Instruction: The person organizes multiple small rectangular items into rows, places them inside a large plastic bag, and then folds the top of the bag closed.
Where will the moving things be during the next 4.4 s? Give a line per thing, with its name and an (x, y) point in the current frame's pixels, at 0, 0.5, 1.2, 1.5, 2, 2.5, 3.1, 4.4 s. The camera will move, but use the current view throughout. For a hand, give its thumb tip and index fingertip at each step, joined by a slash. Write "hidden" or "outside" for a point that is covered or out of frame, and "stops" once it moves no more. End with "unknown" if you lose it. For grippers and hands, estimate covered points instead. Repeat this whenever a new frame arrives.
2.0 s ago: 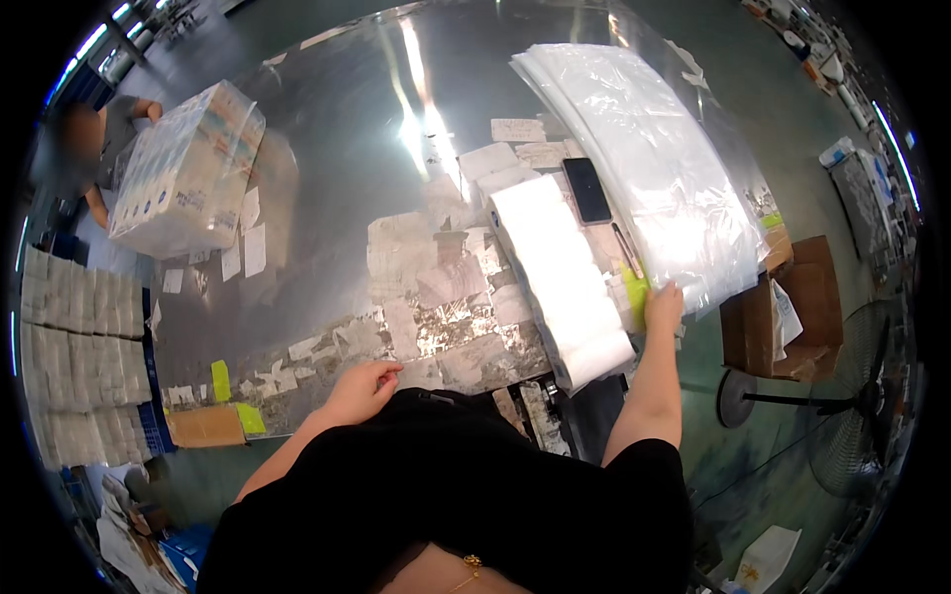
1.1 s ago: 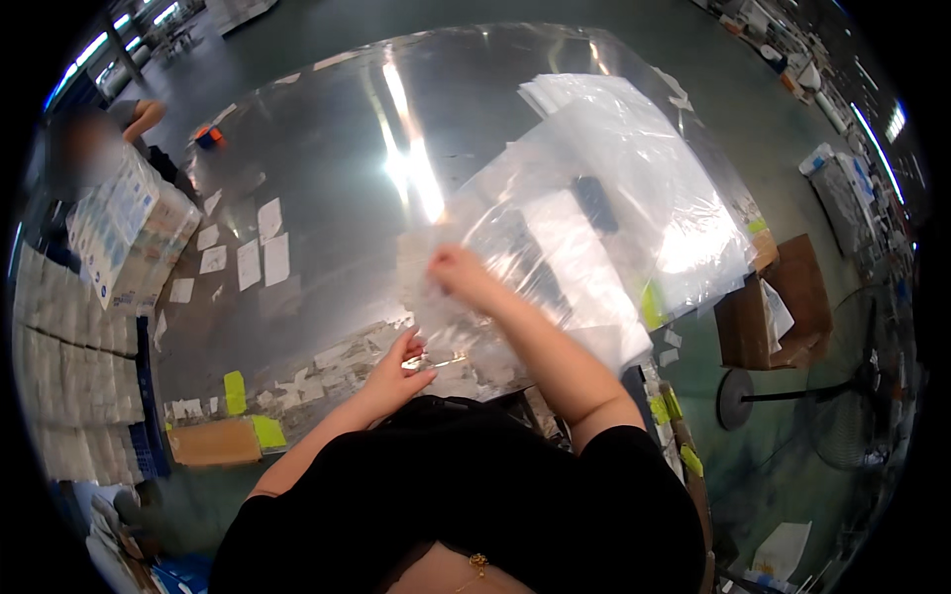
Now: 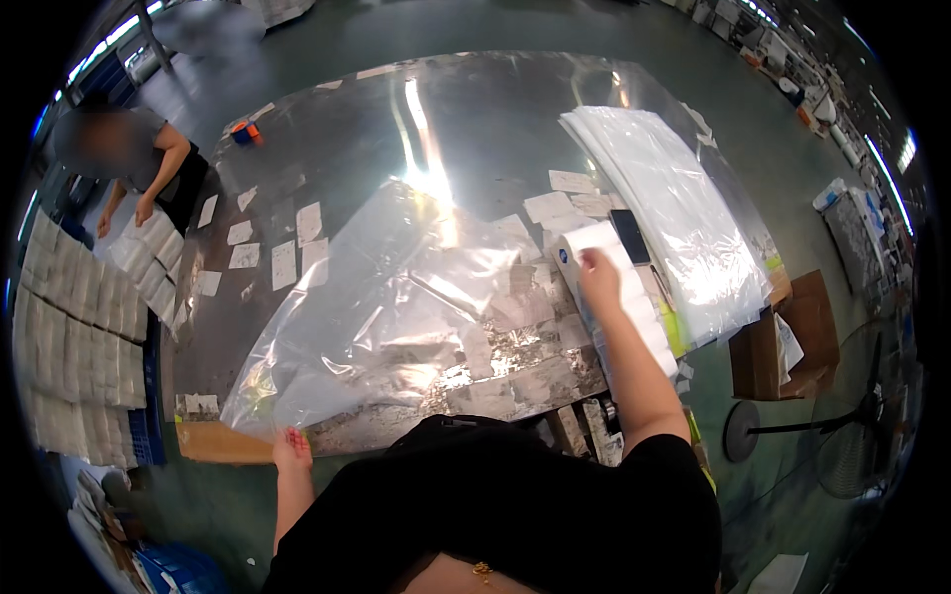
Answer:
large clear plastic bag: (379, 312) (409, 272) (445, 286) (429, 297) (388, 305) (363, 301) (336, 196) (413, 282)
pack of toilet paper rolls: (617, 304) (600, 289) (551, 235) stops
pack of toilet paper rolls: hidden hidden hidden hidden (618, 401) (618, 401) (618, 401) (603, 370)
left hand: (277, 426)/(285, 428) (387, 397)/(390, 411) (294, 408)/(295, 416) (345, 369)/(318, 346) (316, 298)/(295, 277) (262, 271)/(262, 270) (103, 207)/(97, 189) (354, 394)/(363, 379)
right hand: (585, 261)/(582, 254) (571, 223)/(572, 209) (575, 219)/(574, 220) (531, 204)/(520, 223) (469, 272)/(437, 296) (463, 336)/(472, 306) (682, 87)/(677, 53) (648, 423)/(643, 429)

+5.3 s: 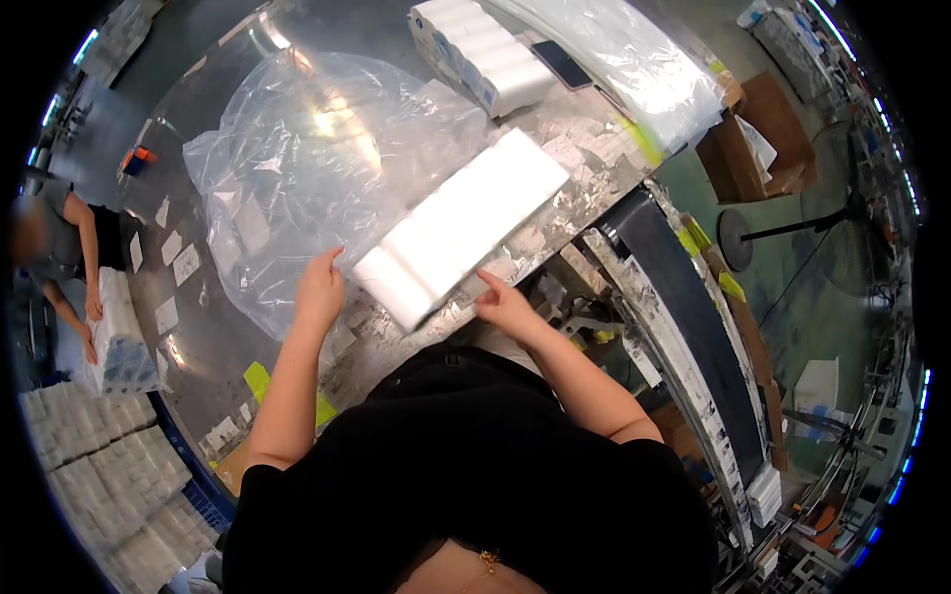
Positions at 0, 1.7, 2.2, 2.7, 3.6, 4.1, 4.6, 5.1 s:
large clear plastic bag: (327, 171) (334, 189) stops
pack of toilet paper rolls: (462, 227) (432, 230) (428, 239) (428, 239) (429, 238) (426, 240) (422, 245) (418, 245)
pink utility knife: hidden (503, 247) (502, 247) (500, 247) (502, 247) (555, 222) (493, 258) (491, 256)
left hand: (330, 269)/(337, 249) (463, 227)/(424, 191) (463, 226)/(424, 194) unknown
right hand: (476, 310)/(478, 273) (518, 264)/(503, 255) (515, 260)/(514, 259) (512, 257)/(515, 255) (516, 254)/(502, 263) (558, 236)/(554, 212) (507, 274)/(504, 268) (509, 269)/(505, 263)

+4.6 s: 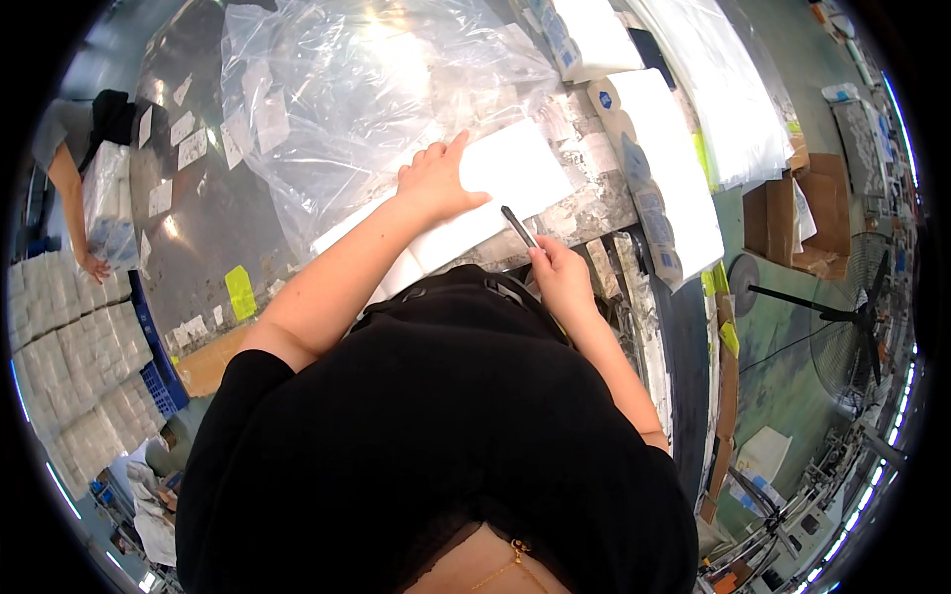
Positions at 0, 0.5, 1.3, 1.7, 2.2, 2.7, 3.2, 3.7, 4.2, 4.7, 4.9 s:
large clear plastic bag: (371, 104) (371, 104) (371, 104) (371, 104) (371, 104) (371, 104) (371, 104) (371, 104) (362, 102) (369, 122) (396, 128)
pack of toilet paper rolls: (461, 203) (460, 201) (460, 201) (460, 201) (460, 201) (459, 201) (452, 206) (450, 212) (485, 179) (542, 213) (562, 234)
pink utility knife: (522, 230) (522, 228) (515, 227) (514, 231) (510, 232) (641, 182) (687, 103) stops
right hand: (531, 252)/(529, 244) (535, 249)/(533, 240) (528, 247)/(529, 242) (523, 251)/(520, 248) (519, 252)/(507, 252) (646, 207)/(637, 190) (623, 174)/(608, 164) (448, 266)/(460, 249) (531, 186)/(523, 178) (567, 248)/(565, 238) (595, 273)/(578, 262)

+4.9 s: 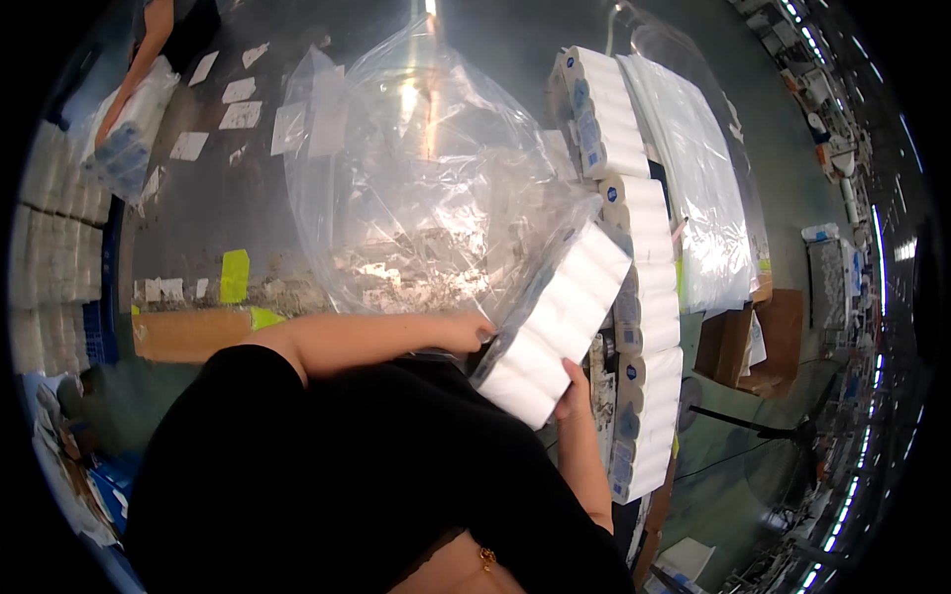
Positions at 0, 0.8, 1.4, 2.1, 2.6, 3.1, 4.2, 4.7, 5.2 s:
large clear plastic bag: (431, 186) (436, 183) (444, 163) (414, 164) (417, 156) (427, 155) (426, 159) (423, 159) (409, 163)
pack of toilet paper rolls: (553, 319) (506, 187) (403, 43) stops
pack of toilet paper rolls: (642, 263) (642, 263) (646, 243) (541, 307) (553, 338) (470, 218) (418, 78) stops
pack of toilet paper rolls: (646, 423) (646, 423) (646, 423) (646, 423) (646, 423) (646, 423) (563, 277) (532, 286) (545, 284)
left hand: (477, 338)/(493, 328) (492, 353)/(534, 333) (431, 280)/(451, 272) (397, 237)/(419, 229) (398, 238)/(419, 230) (436, 266)/(461, 253) (421, 261)/(443, 253) (430, 251)/(448, 248) (435, 267)/(433, 271)
right hand: (567, 360)/(552, 350) (490, 228)/(471, 223) (620, 265)/(621, 264) (529, 329)/(552, 316) (574, 369)/(553, 354) (497, 241)/(453, 238) (525, 310)/(538, 314) (466, 333)/(480, 329) (516, 313)/(524, 310)

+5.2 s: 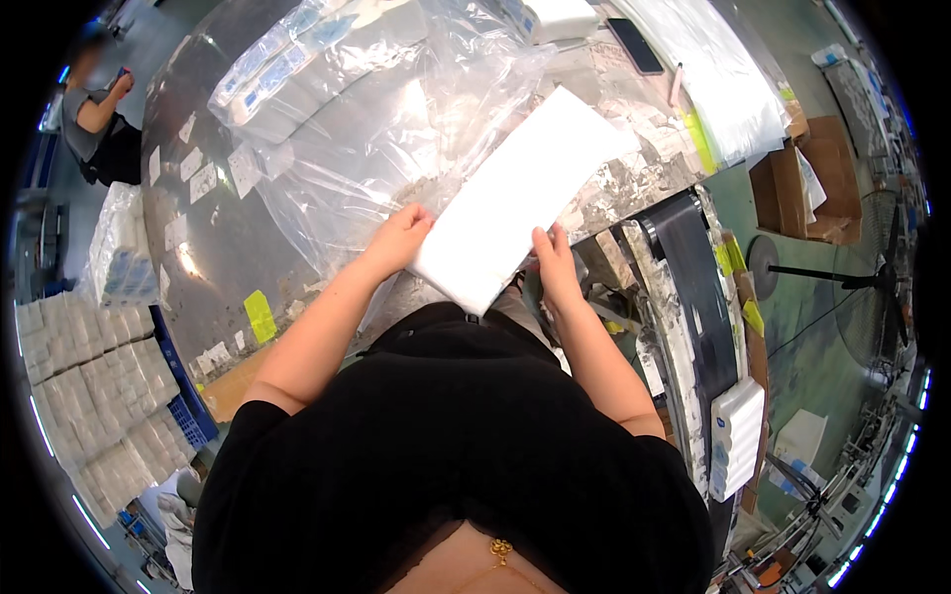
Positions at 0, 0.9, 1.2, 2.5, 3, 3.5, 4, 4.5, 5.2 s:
large clear plastic bag: (371, 134) (363, 115) (357, 113) (307, 123) (366, 119) (366, 136) (368, 150) (322, 143) (305, 124)
pack of toilet paper rolls: (513, 198) (588, 217) (571, 200) (323, 109) (323, 98) stops
pack of toilet paper rolls: (736, 437) (736, 437) (736, 437) (736, 437) (636, 117) (614, 122) (573, 242) (602, 268) (371, 103)
left hand: (427, 221)/(428, 225) (383, 192)/(389, 196) (380, 191)/(386, 192) (372, 290)/(409, 268) (397, 253)/(421, 241) (399, 248)/(424, 238) (386, 261)/(411, 247) (370, 249)/(398, 230) (393, 292)/(425, 272)
right hand: (530, 233)/(544, 225) (642, 277)/(618, 264) (614, 238)/(599, 236) (420, 154)/(410, 121) (701, 170)/(702, 159) (621, 215)/(625, 211) (591, 297)/(589, 278) (641, 300)/(602, 283) (403, 196)/(390, 197)

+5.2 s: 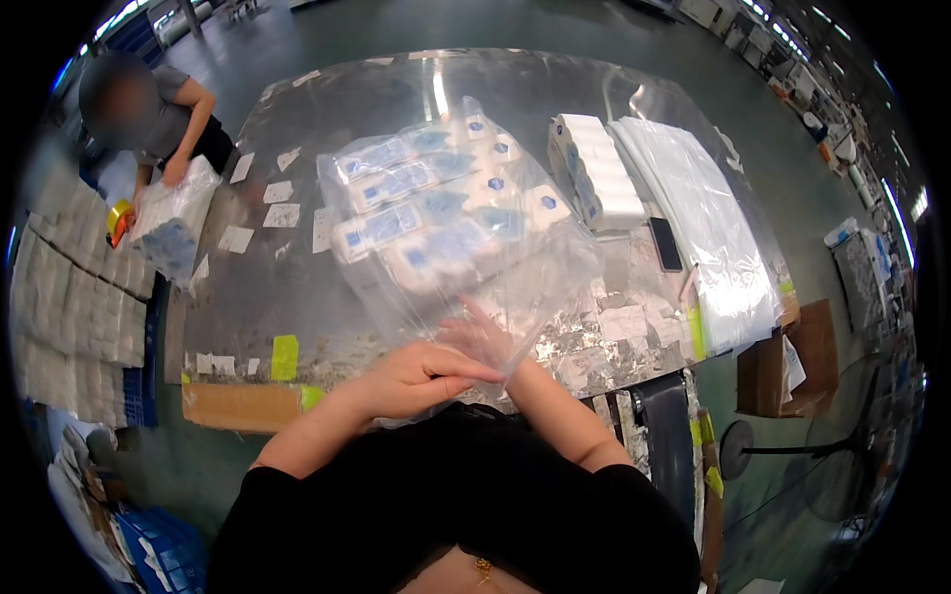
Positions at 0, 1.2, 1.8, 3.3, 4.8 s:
large clear plastic bag: (453, 245) (488, 229) (481, 244) (471, 253) (513, 236)
pack of toilet paper rolls: (594, 171) (590, 173) (606, 335) (563, 330) (522, 302)
pack of toilet paper rolls: (473, 242) (452, 240) stops
left hand: (467, 383)/(494, 377) (468, 354)/(480, 348) (466, 348)/(479, 347) (454, 393)/(477, 388) (396, 215)/(411, 202)
right hand: (462, 321)/(448, 317) (601, 243)/(603, 245) (591, 429)/(590, 426) (552, 382)/(532, 369) (554, 342)/(562, 315)

